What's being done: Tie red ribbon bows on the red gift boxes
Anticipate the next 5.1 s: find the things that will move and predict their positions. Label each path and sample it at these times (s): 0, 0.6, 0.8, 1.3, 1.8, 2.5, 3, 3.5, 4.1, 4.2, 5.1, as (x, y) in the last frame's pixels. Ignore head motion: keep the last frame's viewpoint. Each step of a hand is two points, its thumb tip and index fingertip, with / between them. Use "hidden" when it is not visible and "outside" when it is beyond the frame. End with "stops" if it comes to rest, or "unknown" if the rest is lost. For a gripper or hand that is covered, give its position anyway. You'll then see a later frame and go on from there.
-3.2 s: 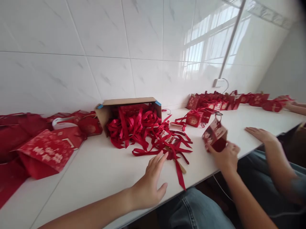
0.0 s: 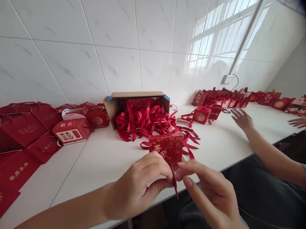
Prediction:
red floral tapered gift box: (166, 149) (166, 149) (166, 149) (166, 149) (169, 162) (172, 164) (174, 174) (183, 166) (181, 168) (174, 175) (190, 172)
short red ribbon handle: (175, 177) (176, 196) (174, 196) (176, 185) (180, 167) (176, 167) (169, 171) (166, 167) (160, 167) (153, 190) (174, 192)
left hand: (169, 180)/(173, 186) (172, 188)/(177, 194) (170, 183)/(174, 191) (163, 161)/(162, 148) (166, 156)/(168, 152) (170, 165)/(173, 161) (175, 178)/(170, 168) (163, 165)/(161, 149) (136, 152)/(135, 144) (132, 158)/(124, 147) (162, 191)/(180, 185)
right hand: (186, 185)/(179, 170) (179, 195)/(181, 200) (178, 197)/(182, 198) (182, 185)/(187, 186) (181, 165)/(184, 165) (182, 166)/(180, 167) (175, 167)/(181, 164) (181, 167)/(193, 169) (183, 181)/(194, 178) (179, 191)/(187, 189) (182, 188)/(191, 182)

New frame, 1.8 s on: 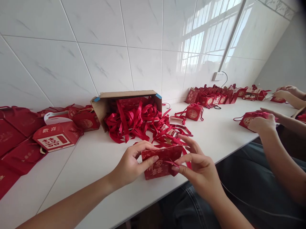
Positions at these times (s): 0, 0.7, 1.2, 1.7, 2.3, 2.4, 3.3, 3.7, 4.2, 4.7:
red floral tapered gift box: (161, 162) (162, 165) (164, 175) (172, 167) (169, 169) (161, 177) (174, 174) (174, 174) (174, 169) (180, 177)
short red ribbon handle: (172, 167) (167, 167) (160, 173) (159, 169) (153, 170) hidden (166, 195) (163, 193) (163, 196) (166, 196)
left hand: (157, 157)/(159, 153) (161, 165)/(164, 161) (166, 178)/(161, 169) (154, 166)/(152, 150) (121, 157)/(118, 149) (116, 163)/(104, 153) (150, 194)/(167, 187) (152, 191)/(172, 190) (156, 192)/(172, 191) (151, 195)/(173, 187)
right hand: (172, 165)/(174, 165) (173, 166)/(171, 167) (166, 167)/(172, 164) (171, 167)/(182, 168) (173, 181)/(183, 177) (169, 192)/(176, 190) (172, 189)/(180, 182) (172, 190)/(179, 186) (177, 186)/(184, 192) (174, 185)/(187, 185)

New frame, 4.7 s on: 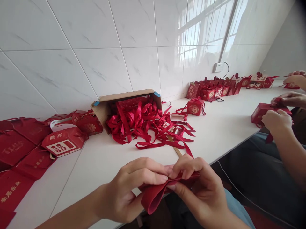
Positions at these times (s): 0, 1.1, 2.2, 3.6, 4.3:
red floral tapered gift box: (171, 177) (215, 105) stops
short red ribbon handle: (153, 198) (221, 97) hidden hidden hidden
red gift box with rounded flaps: (64, 141) (64, 141) (111, 115) (159, 157) (160, 161)
long red satin ribbon: (160, 144) (160, 144) (160, 144) (198, 155) (200, 165)
left hand: (152, 194)/(171, 185) (151, 150)/(148, 132) (111, 123)/(92, 109) (155, 175)/(154, 142) (154, 181)/(154, 145)

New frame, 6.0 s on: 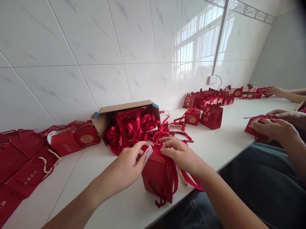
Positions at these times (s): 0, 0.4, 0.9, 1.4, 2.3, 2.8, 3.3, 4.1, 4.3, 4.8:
red gift box with rounded flaps: (159, 174) (160, 176) (160, 178) (162, 177) (162, 177) (163, 181) (151, 187) stops
long red satin ribbon: (173, 172) (165, 165) (156, 158) (162, 160) (163, 159) (163, 161) (148, 166) (152, 120) (152, 122) (149, 139)
left hand: (149, 152)/(149, 144) (151, 154)/(155, 148) (151, 152)/(150, 160) unknown
right hand: (161, 149)/(165, 158) (159, 156)/(167, 164) (156, 154)/(162, 163) (180, 180)/(185, 189) (188, 119)/(185, 122) (188, 99)/(182, 97) (163, 109)/(159, 112) (143, 130)/(138, 117) (139, 137)/(142, 122) (155, 141)/(144, 148)

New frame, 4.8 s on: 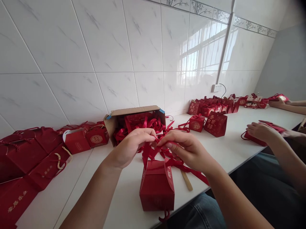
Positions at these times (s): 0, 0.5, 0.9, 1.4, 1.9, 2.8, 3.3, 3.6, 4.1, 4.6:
red gift box with rounded flaps: (157, 186) (157, 186) (157, 186) (157, 186) (157, 186) (158, 200) (159, 209) (157, 207) (155, 201) (159, 196)
long red satin ribbon: (157, 141) (161, 135) (156, 163) (158, 166) (161, 167) (156, 171) (157, 175) (155, 175) (156, 178) (150, 186)
left hand: (157, 137)/(155, 147) (155, 141)/(157, 140) (99, 179)/(102, 169) (126, 187)/(124, 187) (159, 183)/(148, 176) (151, 171)/(156, 171) (153, 188)/(163, 183) (152, 179)/(156, 181) (133, 177)/(137, 178) (134, 196)/(129, 171)
right hand: (168, 142)/(158, 147) (181, 137)/(172, 134) (210, 156)/(206, 162) (196, 166)/(191, 153) (179, 170)/(177, 170) (166, 172)/(170, 180) (163, 188)/(171, 186) (162, 190)/(164, 190) (174, 190)/(179, 193) outside/(167, 168)

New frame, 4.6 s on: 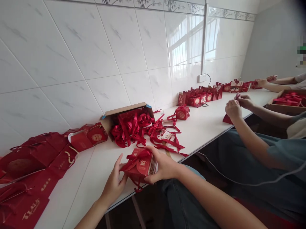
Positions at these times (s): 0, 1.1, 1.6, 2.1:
red gift box with rounded flaps: (142, 165) (207, 115) stops
long red satin ribbon: (135, 160) (207, 108) stops
right hand: (149, 183)/(146, 147) (186, 145)/(188, 139) (192, 145)/(203, 140) (186, 151)/(186, 147)

